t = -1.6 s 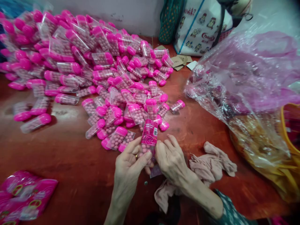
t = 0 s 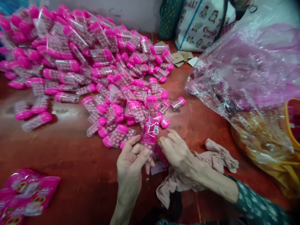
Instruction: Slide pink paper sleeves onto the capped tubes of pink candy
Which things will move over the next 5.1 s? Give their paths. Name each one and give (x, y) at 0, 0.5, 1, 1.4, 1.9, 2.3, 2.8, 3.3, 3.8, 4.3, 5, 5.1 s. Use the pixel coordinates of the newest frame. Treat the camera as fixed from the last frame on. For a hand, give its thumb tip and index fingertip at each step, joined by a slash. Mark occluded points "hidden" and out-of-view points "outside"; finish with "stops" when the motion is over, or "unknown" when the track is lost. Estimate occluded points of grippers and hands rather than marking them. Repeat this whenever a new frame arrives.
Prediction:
clear candy tube with pink cap: (147, 149) (157, 161) (155, 172) (149, 169) (154, 173) (154, 174) (141, 170) (149, 172) (147, 167) (144, 164) (144, 173) (144, 165)
pink printed sleeve: (150, 131) (156, 130) (155, 138) (154, 138) (154, 144) (153, 140) (139, 147) (142, 144) (138, 145) (131, 142) (132, 148) (131, 142)
left hand: (149, 148)/(140, 138) (152, 154)/(152, 157) (144, 160)/(148, 156) (139, 158)/(147, 154) (142, 161)/(146, 169) (140, 165)/(146, 166) (136, 152)/(135, 165) (143, 155)/(143, 154) (144, 155)/(151, 149) (136, 149)/(146, 146) (144, 163)/(149, 166) (139, 158)/(148, 160)
right hand: (160, 146)/(158, 153) (159, 142)/(145, 148) (156, 152)/(151, 163) (152, 152)/(145, 162) (155, 163)/(148, 163) (158, 160)/(150, 161) (143, 176)/(146, 162) (148, 159)/(143, 163) (140, 175)/(139, 162) (142, 172)/(143, 155) (140, 178)/(142, 159) (142, 173)/(142, 160)

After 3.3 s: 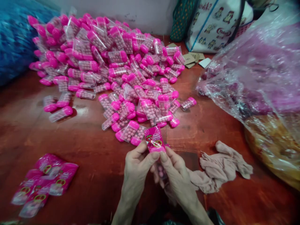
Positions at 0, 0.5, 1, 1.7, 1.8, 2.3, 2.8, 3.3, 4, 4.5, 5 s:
clear candy tube with pink cap: (160, 166) (159, 161) (155, 157) (155, 166) (155, 159) (157, 155) (152, 153) (153, 153) (156, 156) (157, 154) (164, 160)
pink printed sleeve: (154, 139) (150, 140) (144, 136) (145, 142) (144, 137) (152, 131) (148, 130) (149, 130) (152, 134) (153, 133) (182, 140)
left hand: (156, 148)/(155, 148) (156, 148)/(162, 144) (149, 143)/(158, 142) (157, 155)/(161, 160) (152, 151)/(160, 154) (152, 153)/(157, 145) (142, 151)/(150, 141) (143, 150)/(150, 151) (146, 155)/(152, 161) (151, 149)/(156, 145) (169, 165)/(171, 164)
right hand: (160, 153)/(154, 157) (152, 167)/(150, 157) (154, 165)/(154, 150) (152, 170)/(153, 153) (154, 166)/(152, 154) (160, 163)/(159, 155) (154, 157)/(149, 165) (153, 156)/(149, 165) (158, 157)/(154, 164) (156, 160)/(154, 155) (171, 145)/(169, 146)

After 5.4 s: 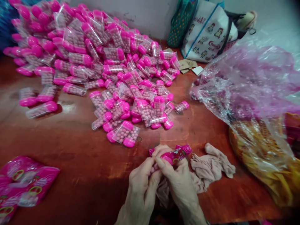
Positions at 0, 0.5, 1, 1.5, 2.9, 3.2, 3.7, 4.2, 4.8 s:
clear candy tube with pink cap: (158, 164) (163, 169) (158, 160) (157, 158) (149, 154) (147, 155) (142, 153) (150, 156) (166, 164)
pink printed sleeve: (180, 153) (171, 144) (161, 139) (158, 137) (152, 136) (150, 136) (145, 133) (146, 136) (162, 143)
left hand: (160, 169)/(166, 165) (167, 164)/(172, 159) (167, 160)/(157, 144) (163, 154)/(156, 142) (152, 153)/(148, 142) (152, 153)/(146, 140) (145, 149)/(140, 138) (147, 155)/(145, 144) (162, 165)/(158, 158)
right hand: (157, 158)/(159, 161) (172, 153)/(161, 147) (173, 164)/(166, 149) (167, 161)/(161, 156) (164, 155)/(157, 152) (165, 156)/(154, 160) (155, 159)/(150, 165) (152, 161)/(147, 150) (167, 176)/(171, 156)

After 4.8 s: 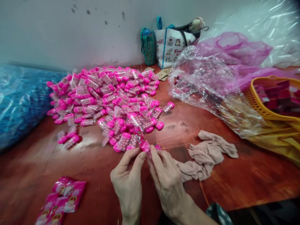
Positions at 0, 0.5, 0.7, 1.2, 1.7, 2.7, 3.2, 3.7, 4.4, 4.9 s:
clear candy tube with pink cap: (148, 153) (144, 161) (147, 163) (147, 165) (149, 166) (146, 166) (144, 169) (147, 172) (148, 166) (141, 165)
pink printed sleeve: (142, 139) (135, 143) (139, 146) (134, 151) (139, 153) (137, 148) (134, 151) (135, 153) (139, 150) (138, 147)
left hand: (144, 153)/(141, 150) (138, 149)/(138, 151) (142, 152)/(142, 157) (129, 150)/(126, 141) (135, 150)/(135, 156) (143, 153)/(148, 148) (138, 157)/(144, 154) unknown
right hand: (152, 162)/(151, 146) (144, 167)/(146, 150) (143, 167)/(141, 166) (143, 168)/(143, 174) (141, 164)/(141, 170) (141, 168)/(144, 177) (137, 172)/(137, 167) (139, 175)/(135, 166) (142, 169)/(142, 178) (148, 160)/(148, 154)

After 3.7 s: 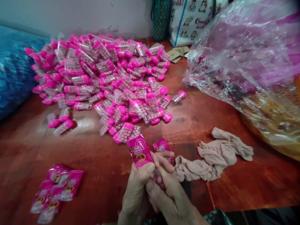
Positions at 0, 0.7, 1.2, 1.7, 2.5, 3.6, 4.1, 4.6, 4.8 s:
clear candy tube with pink cap: (156, 176) (155, 166) (148, 165) (156, 161) (162, 159) (168, 167) (163, 170) (158, 162) (160, 162)
pink printed sleeve: (140, 151) (145, 146) (144, 143) (165, 142) (182, 145) (164, 140) (156, 144) (148, 144) (144, 142)
right hand: (146, 180)/(141, 166) (151, 171)/(149, 179) (158, 161)/(156, 153) (158, 155)/(155, 155) (170, 149)/(169, 149) (167, 159)/(161, 160) (163, 159)/(155, 166) (157, 161)/(153, 165) (154, 163)/(151, 158)

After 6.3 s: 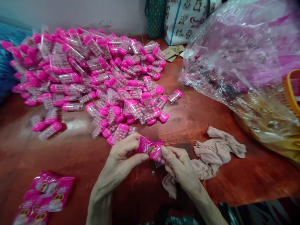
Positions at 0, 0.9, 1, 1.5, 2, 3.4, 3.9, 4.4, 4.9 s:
clear candy tube with pink cap: (160, 157) (158, 161) (159, 157) (162, 157) (155, 160) (167, 161) (173, 181) (158, 162) (154, 160)
pink printed sleeve: (148, 148) (143, 152) (144, 145) (153, 137) (146, 141) (184, 139) (168, 149) (154, 139) (149, 143)
left hand: (149, 154)/(150, 153) (148, 161)/(150, 151) (145, 153)/(143, 140) (161, 149)/(165, 144) (155, 158)/(157, 151) (169, 165)/(168, 155) (177, 181)/(175, 181) (164, 160)/(156, 156) (162, 160)/(153, 153)
right hand: (162, 148)/(161, 163) (161, 150)/(160, 166) (162, 149)/(160, 163) (167, 155)/(160, 165) (164, 158)/(161, 149) (176, 148)/(171, 145) (175, 158)/(165, 173) (168, 155)/(163, 147) (158, 161)/(155, 147)

